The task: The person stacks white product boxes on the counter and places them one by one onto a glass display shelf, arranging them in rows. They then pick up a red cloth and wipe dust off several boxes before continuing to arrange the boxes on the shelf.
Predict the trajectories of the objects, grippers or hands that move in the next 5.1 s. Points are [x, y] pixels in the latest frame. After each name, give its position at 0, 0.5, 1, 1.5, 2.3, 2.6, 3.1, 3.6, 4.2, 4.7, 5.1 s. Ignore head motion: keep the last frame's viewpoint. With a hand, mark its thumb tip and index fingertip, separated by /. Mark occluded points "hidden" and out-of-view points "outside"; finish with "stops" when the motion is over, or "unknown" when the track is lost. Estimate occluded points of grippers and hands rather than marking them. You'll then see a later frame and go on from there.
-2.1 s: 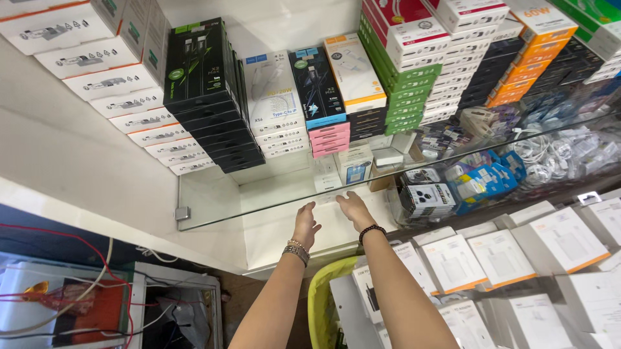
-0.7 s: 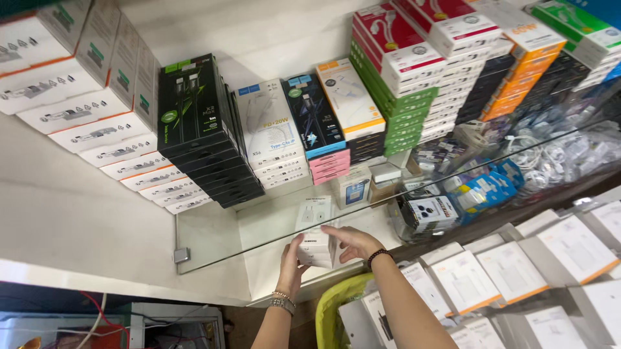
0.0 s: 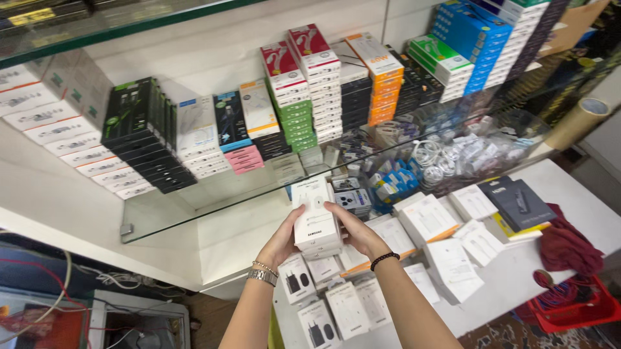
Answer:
stack of white Samsung boxes: [315, 215] [446, 180] [592, 182] [498, 195] [517, 182] [517, 182] [517, 182] hidden hidden hidden hidden
dark red cloth: [568, 246] [568, 246] [568, 246] [568, 246] [591, 214] [520, 190] [296, 225] [286, 245] [326, 224] [274, 217] [259, 210]
left hand: [300, 207]/[315, 215] [439, 171]/[427, 161] [524, 219]/[514, 199] [510, 228]/[499, 215] [528, 213]/[508, 202] [465, 164]/[468, 160] [277, 213]/[281, 209] [243, 243]/[250, 240] [258, 246]/[251, 234] [234, 235]/[225, 226] [234, 234]/[226, 227]
right hand: [329, 205]/[324, 215] [482, 194]/[469, 180] [620, 201]/[585, 199] [518, 209]/[510, 213] [586, 210]/[603, 196] [518, 179]/[521, 150] [283, 227]/[289, 198] [281, 235]/[303, 231] [309, 216]/[327, 208] [257, 226]/[271, 209] [249, 218]/[256, 200]

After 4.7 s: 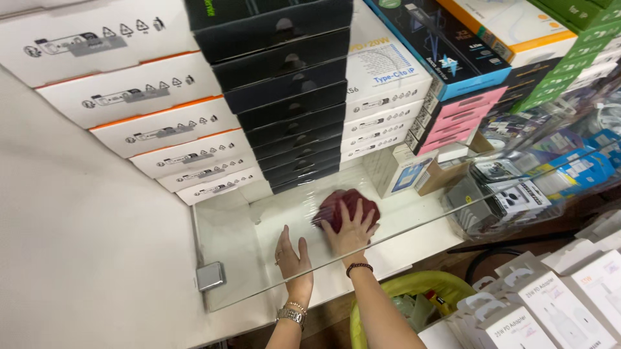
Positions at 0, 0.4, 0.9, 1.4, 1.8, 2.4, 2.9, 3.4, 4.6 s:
dark red cloth: [345, 211] [315, 200] [275, 216] [347, 235] [344, 241] [331, 198] [287, 250] [317, 284] outside
left hand: [303, 239]/[286, 226] [301, 238]/[285, 226] [281, 241]/[266, 230] [291, 251]/[276, 241] [288, 250]/[272, 243] [308, 251]/[284, 245] [287, 248]/[259, 244] [303, 259]/[282, 248] [532, 293]/[476, 231]
right hand: [325, 225]/[343, 201] [305, 211]/[312, 188] [264, 230]/[260, 212] [331, 243]/[346, 227] [328, 254]/[345, 231] [319, 216]/[328, 192] [271, 270]/[266, 246] [300, 296]/[309, 265] outside

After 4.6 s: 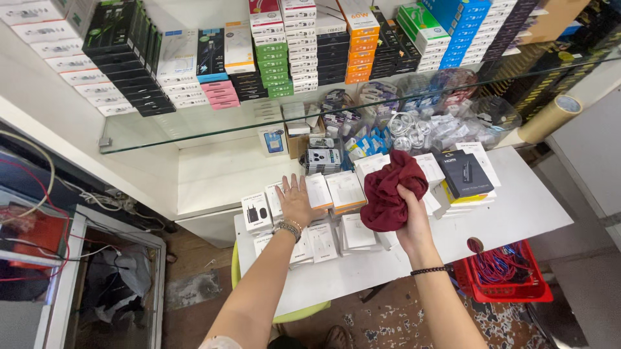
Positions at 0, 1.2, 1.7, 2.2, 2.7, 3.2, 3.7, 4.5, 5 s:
dark red cloth: [393, 191] [328, 191] [300, 185] [324, 174] [309, 177] [304, 178] [302, 180] [324, 188] [326, 195]
white box with black charger picture: [256, 211] [250, 209] [278, 197] [296, 184] [300, 189] [295, 192] [273, 204] [243, 241] [223, 281]
left hand: [324, 216]/[300, 177] [261, 207]/[248, 208] [280, 191]/[283, 186] [303, 198]/[289, 182] [293, 203]/[293, 183] [297, 206]/[294, 181] [280, 199]/[272, 195] [222, 234]/[234, 235] [219, 266]/[214, 277]
right hand: [402, 187]/[396, 175] [351, 180]/[335, 172] [297, 178]/[305, 155] [316, 162]/[315, 152] [310, 167]/[305, 156] [302, 170]/[302, 161] [293, 170]/[293, 164] [326, 176]/[327, 166] [326, 182]/[326, 173]

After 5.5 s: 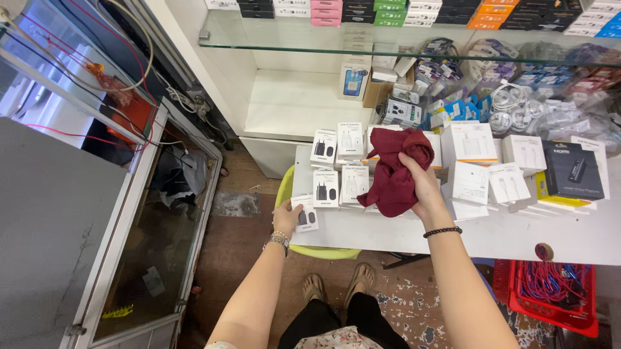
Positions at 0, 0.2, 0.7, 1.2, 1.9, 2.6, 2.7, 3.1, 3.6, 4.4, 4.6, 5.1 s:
dark red cloth: [396, 170] [398, 175] [378, 169] [341, 140] [394, 129] [414, 119] [395, 117] [390, 110] [386, 124] [399, 137] [393, 141] [392, 150]
white box with black charger picture: [304, 213] [313, 226] stops
white box with black charger picture: [325, 188] [325, 188] [324, 189] [344, 174] [397, 135] [417, 132] [404, 128] [387, 107] [346, 107] [291, 196] [301, 203] [304, 208]
left hand: [304, 204]/[288, 198] [309, 187]/[294, 184] [324, 184]/[306, 183] [314, 131]/[333, 128] [385, 141]/[380, 113] [392, 144]/[389, 120] [386, 136]/[383, 111] [376, 101]/[370, 98] [334, 85]/[336, 84] [292, 177]/[275, 170] [304, 187]/[286, 181] [327, 212]/[323, 168]
right hand: [404, 156]/[402, 148] [405, 161]/[401, 155] [378, 161]/[381, 146] [333, 149]/[352, 130] [398, 116]/[389, 112] [407, 103]/[402, 97] [404, 99]/[398, 96] [393, 104]/[389, 98] [379, 115]/[382, 100] [396, 131]/[403, 118] [388, 133]/[395, 121] [388, 142]/[393, 132]

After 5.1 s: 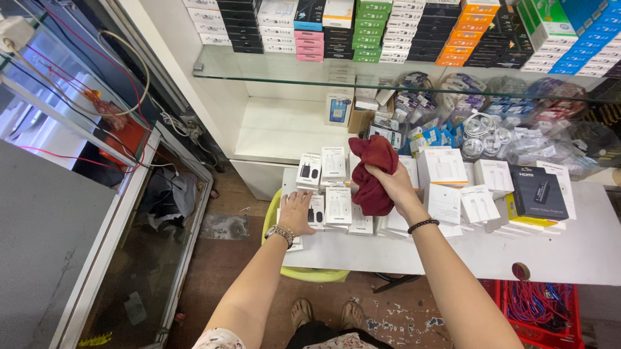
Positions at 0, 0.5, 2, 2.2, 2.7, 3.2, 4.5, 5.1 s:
dark red cloth: [374, 174] [355, 173] [350, 156] [358, 159] [363, 172] [368, 172] [325, 157] [356, 163]
white box with black charger picture: [314, 210] [336, 171] [338, 165] [298, 180] [284, 218] [296, 212] [292, 208] [292, 208]
white box with black charger picture: [309, 170] [309, 170] [309, 170] [309, 170] [309, 170] [309, 170] hidden [346, 165]
left hand: [314, 234]/[310, 191] [338, 177]/[317, 147] [342, 175]/[336, 153] [300, 170]/[295, 163] [293, 206]/[287, 204] [307, 207]/[303, 212] [321, 154]/[325, 151] [351, 176]/[344, 153]
right hand: [369, 167]/[374, 158] [345, 165]/[352, 150] [350, 152]/[347, 144] [361, 146]/[360, 137] [367, 152]/[363, 151] [373, 152]/[368, 151] [330, 169]/[335, 144] [365, 160]/[368, 142]

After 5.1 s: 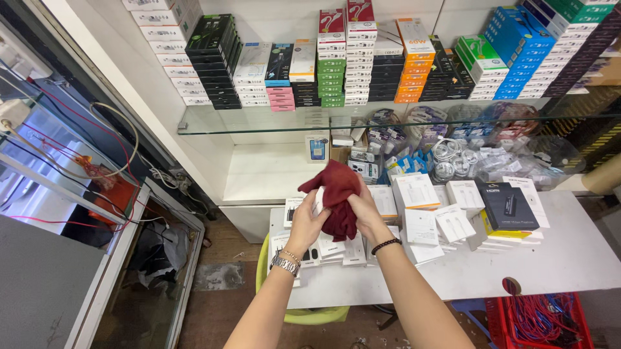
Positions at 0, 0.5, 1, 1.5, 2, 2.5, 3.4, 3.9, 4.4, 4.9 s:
dark red cloth: [337, 197] [343, 206] [349, 211] [342, 204] [355, 213] [309, 193] [367, 198] [344, 213] [347, 210] [341, 217]
white box with black charger picture: [319, 201] [326, 214] [282, 249] [281, 248] [281, 248] [281, 248] [281, 248] hidden hidden hidden
white box with black charger picture: [293, 212] [293, 212] [293, 212] [294, 212] [297, 217] [308, 212] [339, 197] [318, 203] [286, 245] [289, 258]
left hand: [331, 210]/[322, 189] [327, 220]/[328, 200] [285, 239]/[268, 231] [295, 205]/[277, 204] [305, 218]/[290, 223] [292, 183]/[310, 181] [346, 209]/[341, 187] [325, 206]/[316, 196] [291, 233]/[262, 224] [289, 198]/[280, 198]
right hand: [344, 194]/[345, 177] [343, 193]/[343, 176] [353, 190]/[351, 185] [345, 182]/[342, 179] [363, 193]/[357, 194] [312, 211]/[313, 178] [374, 180]/[370, 173] [350, 190]/[345, 185] [351, 185]/[348, 182] [343, 190]/[339, 187]

